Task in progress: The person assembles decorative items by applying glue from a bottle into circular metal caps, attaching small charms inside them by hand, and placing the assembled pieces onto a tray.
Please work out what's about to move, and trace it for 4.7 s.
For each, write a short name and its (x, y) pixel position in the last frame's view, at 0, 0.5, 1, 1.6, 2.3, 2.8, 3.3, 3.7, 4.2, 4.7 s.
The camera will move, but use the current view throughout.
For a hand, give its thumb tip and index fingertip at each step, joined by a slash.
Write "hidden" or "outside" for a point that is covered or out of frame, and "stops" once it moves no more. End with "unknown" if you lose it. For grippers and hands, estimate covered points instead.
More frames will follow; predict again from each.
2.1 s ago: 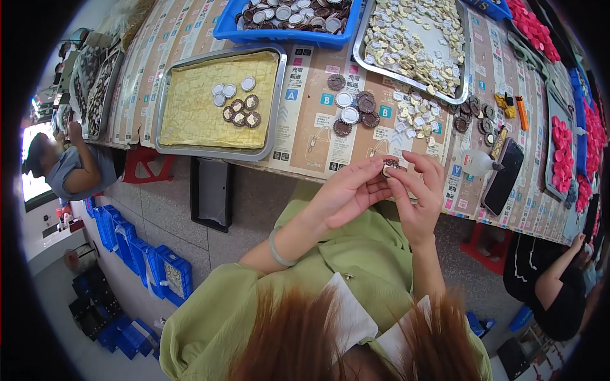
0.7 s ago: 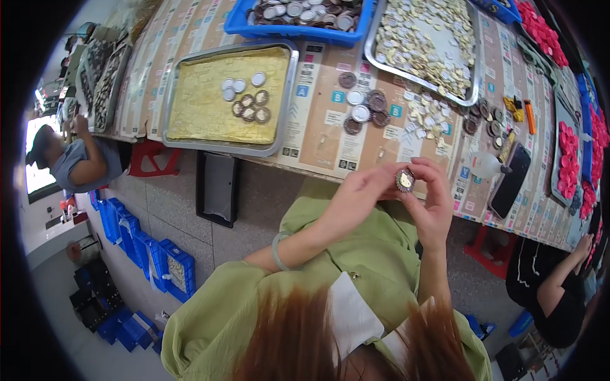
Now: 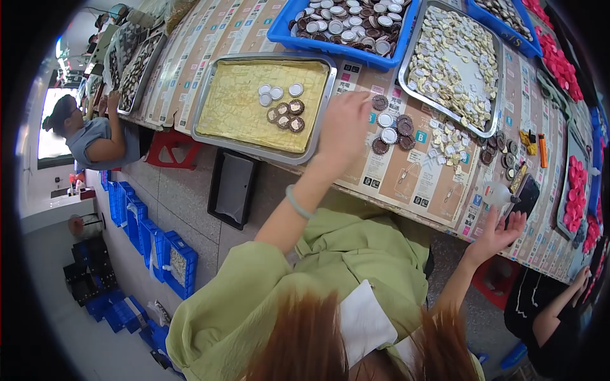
translucent glue bottle: (498, 195) (484, 198) (467, 205) (466, 224) (466, 223) (467, 225) (466, 225) (507, 209) (502, 194) (502, 194)
round brown metal cap: (379, 102) (404, 154) (420, 183) (420, 183) (420, 185) (421, 184) (421, 185) (416, 179) (403, 176) (407, 180)
left hand: (372, 110)/(368, 98) (414, 158)/(415, 149) (410, 182)/(425, 174) (408, 173)/(425, 169) (407, 174)/(425, 172) (407, 173)/(426, 170) (408, 174)/(426, 171) (407, 177)/(419, 168) (401, 171)/(405, 163) (395, 171)/(410, 171)
right hand: (496, 209)/(522, 213) (479, 206)/(484, 188) (460, 216)/(470, 186) (449, 234)/(478, 224) (450, 231)/(478, 223) (450, 233)/(479, 224) (449, 233)/(477, 224) (504, 217)/(513, 213) (477, 197)/(485, 190) (452, 189)/(454, 179)

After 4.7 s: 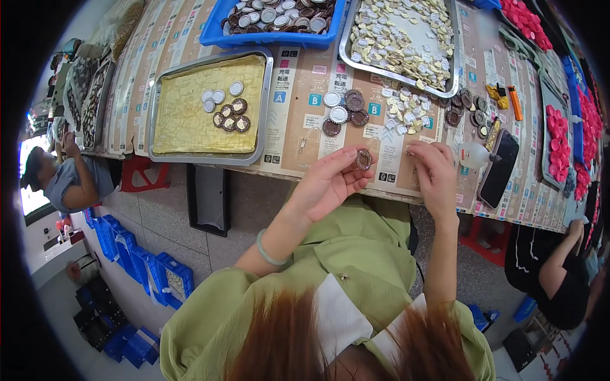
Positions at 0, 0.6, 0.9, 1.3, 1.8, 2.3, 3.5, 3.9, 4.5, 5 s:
round brown metal cap: (363, 159) (370, 163) (371, 162) (379, 166) (382, 168) (383, 167) (381, 174) (387, 176) (388, 180) (243, 89)
small gold charm: (410, 152) (412, 153) (414, 151) (385, 168) (381, 170) (381, 167) (379, 173) (386, 177) (387, 180) (243, 89)
left hand: (348, 152)/(366, 148) (354, 156)/(374, 151) (357, 156)/(373, 150) (365, 160)/(380, 152) (367, 162)/(382, 157) (373, 167)/(383, 160) (377, 176)/(385, 166) (386, 188)/(387, 160) (386, 193)/(388, 168) (250, 94)/(241, 78)
right hand: (418, 159)/(418, 148) (420, 158)/(419, 149) (419, 156)/(422, 150) (392, 176)/(395, 169) (387, 180)/(387, 172) (392, 178)/(388, 170) (405, 178)/(399, 168) (401, 177)/(397, 163) (406, 178)/(402, 163) (414, 177)/(411, 166)

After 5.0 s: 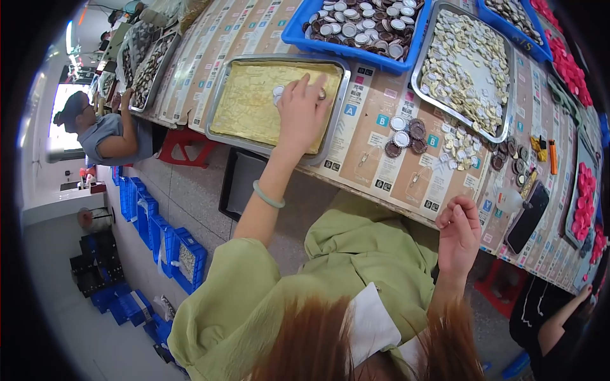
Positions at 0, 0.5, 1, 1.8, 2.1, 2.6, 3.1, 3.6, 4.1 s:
translucent glue bottle: (510, 201) (510, 201) (510, 197) (451, 210) (471, 210) (473, 229) (466, 227) (471, 226) (472, 225)
round brown metal cap: (401, 139) (401, 139) (402, 132) (426, 196) (422, 182) (426, 188) stops
bunch of decorated metal caps: (280, 96) (253, 97) (259, 101) stops
left hand: (326, 101)/(320, 83) (274, 86)/(262, 71) (404, 142)/(408, 120) (428, 201)/(438, 186) (413, 177)/(428, 167) (414, 179)/(431, 174) stops
right hand: (459, 209)/(458, 198) (486, 220)/(492, 209) (501, 196)/(515, 193) (439, 222)/(452, 196) (464, 221)/(480, 196) (453, 242)/(485, 228) (446, 239)/(478, 225) (451, 234)/(481, 224) (454, 235)/(482, 224)

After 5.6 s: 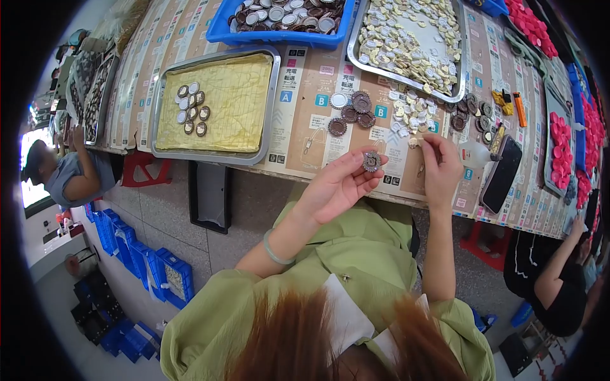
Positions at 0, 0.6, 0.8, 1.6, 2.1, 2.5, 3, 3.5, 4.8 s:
round brown metal cap: (372, 161) (377, 165) (382, 168) (382, 171) (382, 178) (383, 184) (391, 181) (396, 187) (394, 196)
small gold charm: (418, 139) (413, 156) (388, 170) (381, 172) (380, 178) (381, 184) (391, 182) (397, 188) (394, 199)
left hand: (358, 155)/(373, 149) (362, 159)/(379, 153) (368, 163)/(384, 154) (378, 177)/(389, 160) (377, 181)/(388, 168) (381, 187)/(392, 173) (386, 198)/(388, 168) (395, 204)/(392, 174) (388, 205)/(390, 188)
right hand: (425, 146)/(429, 139) (423, 165)/(428, 156) (396, 180)/(397, 173) (392, 185)/(389, 173) (413, 182)/(407, 171) (409, 185)/(404, 173) (400, 182)/(397, 163) (409, 182)/(400, 167) (398, 204)/(401, 191)

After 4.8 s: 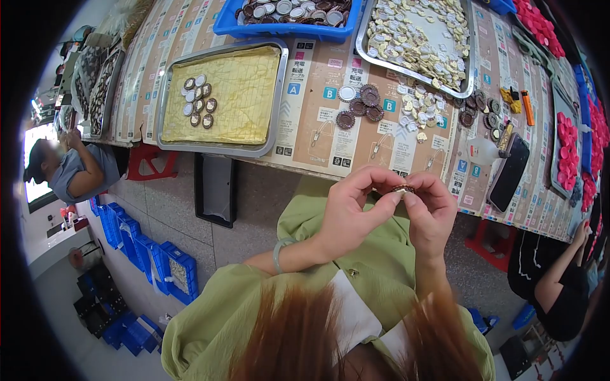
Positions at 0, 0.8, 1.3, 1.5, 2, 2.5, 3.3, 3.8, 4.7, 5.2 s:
translucent glue bottle: (484, 151) (484, 151) (484, 156) (454, 173) (454, 172) (456, 202) (454, 200) (499, 174) (485, 154) (485, 154)
round brown metal cap: (402, 190) (251, 108) (238, 100) stops
round brown metal cap: (345, 119) (345, 119) (338, 121) (370, 143) (396, 159) (394, 162) (395, 165) (385, 154) (379, 154) (391, 157)
small gold charm: (402, 192) (252, 108) (238, 100) stops
small gold charm: (421, 136) (421, 136) (421, 136) (421, 136) (421, 136) (421, 136) (421, 136) (421, 136) (427, 140) (400, 162)
left hand: (396, 199)/(399, 181) (248, 108)/(243, 100) (340, 129)/(339, 110) (369, 146)/(367, 132) (381, 157)/(398, 145) (377, 155)/(397, 145) (377, 154)/(396, 148) (368, 147)/(388, 140) (362, 147)/(380, 141) (375, 151)/(391, 145)
right hand: (407, 198)/(409, 185) (471, 181)/(488, 173) (476, 155)/(485, 148) (452, 181)/(453, 157) (450, 182)/(455, 151) (439, 221)/(473, 198) (436, 209)/(468, 196) (496, 182)/(505, 180) (426, 143)/(436, 134) (410, 169)/(416, 159)

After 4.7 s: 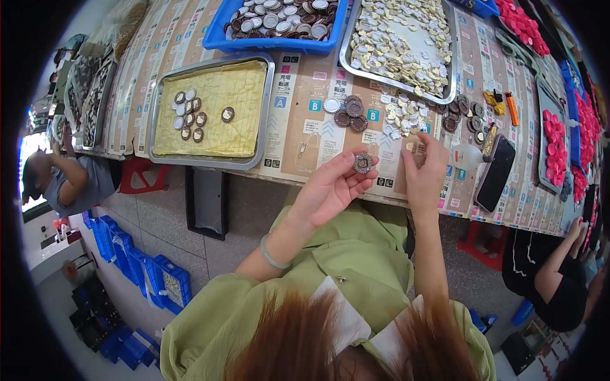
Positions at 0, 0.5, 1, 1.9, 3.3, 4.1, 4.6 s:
round brown metal cap: (362, 163) (374, 166) (378, 171) (380, 181) (379, 184) (274, 151) (219, 136)
small gold charm: (410, 147) (382, 169) (376, 172) (377, 181) (375, 185) hidden hidden
left hand: (346, 157)/(364, 150) (359, 160)/(374, 153) (365, 164)/(381, 159) (377, 184)/(388, 173) (366, 172)/(380, 176) (243, 115)/(236, 101) (326, 111)/(329, 88)
right hand: (410, 150)/(419, 141) (393, 176)/(399, 166) (386, 181)/(385, 173) (401, 186)/(399, 172) (380, 191)/(386, 175) (472, 178)/(497, 173) (464, 162)/(472, 155)

